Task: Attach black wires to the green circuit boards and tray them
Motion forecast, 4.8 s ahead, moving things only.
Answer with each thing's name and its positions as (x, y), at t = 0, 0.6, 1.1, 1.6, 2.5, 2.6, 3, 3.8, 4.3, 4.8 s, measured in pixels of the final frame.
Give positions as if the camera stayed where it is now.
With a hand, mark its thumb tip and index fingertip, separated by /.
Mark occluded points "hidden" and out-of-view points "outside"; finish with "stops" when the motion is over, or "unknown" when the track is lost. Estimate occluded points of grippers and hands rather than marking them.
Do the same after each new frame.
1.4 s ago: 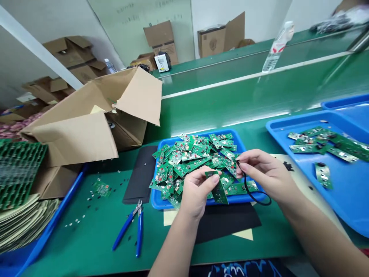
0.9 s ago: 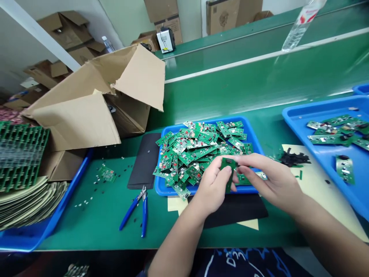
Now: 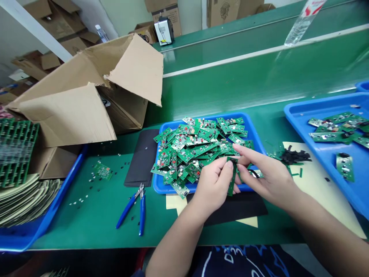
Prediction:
small green circuit board: (231, 176) (229, 173) (235, 175) (240, 163) (230, 173) (240, 177) (242, 167) (245, 166) (240, 161) (244, 165)
thin black wire strip: (249, 171) (245, 162) (267, 158) (264, 135) (368, 195) outside (261, 196) (273, 205) (268, 191) (266, 185)
left hand: (235, 163)/(244, 173) (230, 157)/(237, 167) (233, 163)/(243, 178) (242, 174)/(245, 148) (230, 177)/(248, 172) (238, 181)/(256, 178) (232, 173)/(249, 166) (245, 177)/(248, 157) (241, 171)/(239, 152) (250, 175)/(247, 155)
right hand: (241, 167)/(232, 145) (248, 159)/(238, 158) (283, 147)/(297, 119) (253, 166)/(250, 165) (284, 130)/(278, 119) (288, 127)/(276, 129) (257, 192)/(257, 199) (249, 171)/(252, 181) (248, 175)/(244, 175) (245, 161)/(245, 166)

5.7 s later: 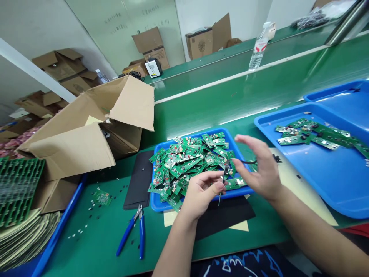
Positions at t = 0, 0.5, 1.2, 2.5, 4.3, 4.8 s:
small green circuit board: (222, 187) (220, 177) (204, 179) (219, 172) hidden (299, 144)
thin black wire strip: (245, 162) (232, 165) (241, 165) (234, 191) (273, 127) (254, 123)
left hand: (225, 183)/(225, 175) (218, 181)/(219, 171) (207, 182)/(204, 171) (217, 180)/(221, 163) unknown
right hand: (238, 160)/(237, 147) (233, 176)/(229, 173) (236, 168)/(226, 170) (223, 176)/(231, 179) (282, 145)/(283, 123) (232, 157)/(222, 136)

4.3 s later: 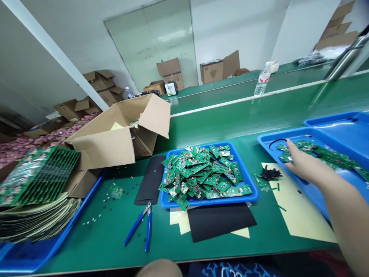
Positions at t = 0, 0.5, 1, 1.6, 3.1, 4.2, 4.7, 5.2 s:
thin black wire strip: (276, 143) (257, 138) (236, 131) (224, 145) (221, 192) (225, 167) (229, 171) (235, 176)
small green circuit board: hidden hidden (236, 162) (212, 171) (211, 176) (216, 178) (221, 182) (220, 181)
right hand: (285, 161)/(285, 141) (237, 167)/(228, 147) (240, 155)/(242, 132) (228, 168)/(233, 149) (223, 175)/(217, 158) (229, 164)/(228, 165) (234, 167)/(231, 168) (228, 176)/(228, 181)

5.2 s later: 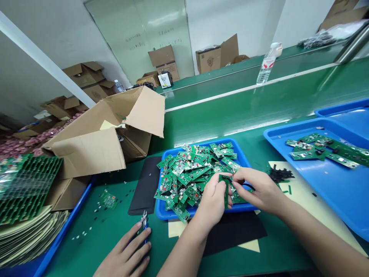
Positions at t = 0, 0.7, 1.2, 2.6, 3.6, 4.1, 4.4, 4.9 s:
thin black wire strip: (243, 185) (241, 187) (238, 179) (241, 168) (237, 188) (245, 195) (245, 192) (242, 177)
small green circuit board: (225, 191) (227, 192) (224, 190) (233, 180) (225, 177) (228, 177) (232, 180) (231, 188)
left hand: (226, 182)/(236, 178) (227, 181)/(236, 182) (224, 177)/(231, 182) (237, 186)/(237, 167) (224, 182)/(229, 168) (232, 185)/(227, 171) (237, 190)/(233, 175) (231, 179)/(241, 190)
right hand: (234, 184)/(235, 189) (233, 184)/(234, 190) (236, 178)/(230, 178) (242, 179)/(242, 183) (237, 185)/(231, 180) (235, 186)/(229, 177) (233, 183)/(230, 174) (243, 175)/(237, 174)

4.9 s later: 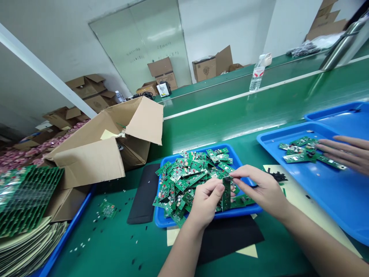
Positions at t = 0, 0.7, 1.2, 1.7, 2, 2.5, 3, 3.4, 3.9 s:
thin black wire strip: (235, 182) (232, 175) (244, 173) (257, 202) (260, 194) (240, 194) (236, 162) (239, 159) (289, 148)
small green circuit board: (226, 193) (225, 183) (223, 182) (224, 183) (228, 184) (232, 183) (225, 184) (228, 185) hidden
left hand: (225, 184)/(236, 194) (227, 190)/(227, 174) (221, 186)/(221, 172) (223, 189)/(226, 175) (228, 192)/(231, 176) (229, 185)/(233, 176) (226, 184)/(228, 174) (233, 188)/(238, 184) (231, 204)/(232, 194)
right hand: (236, 180)/(231, 178) (235, 180)/(234, 180) (239, 183)/(231, 181) (231, 189)/(235, 200) (232, 189)/(237, 201) (231, 189)/(240, 198) (233, 180)/(236, 159) (240, 173)/(241, 155) (295, 162)/(296, 146)

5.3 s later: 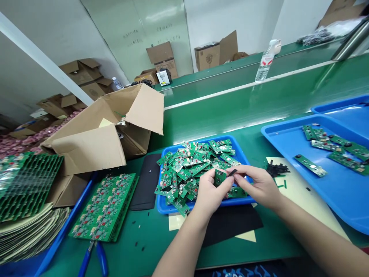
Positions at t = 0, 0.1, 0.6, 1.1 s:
thin black wire strip: (233, 172) (232, 173) (227, 167) (236, 175)
left hand: (236, 178)/(229, 179) (237, 180)/(228, 184) (233, 175)/(228, 170) (231, 176)/(230, 169)
right hand: (235, 176)/(226, 175) (235, 176)/(225, 175) (231, 173)/(229, 175) (234, 171)/(238, 178)

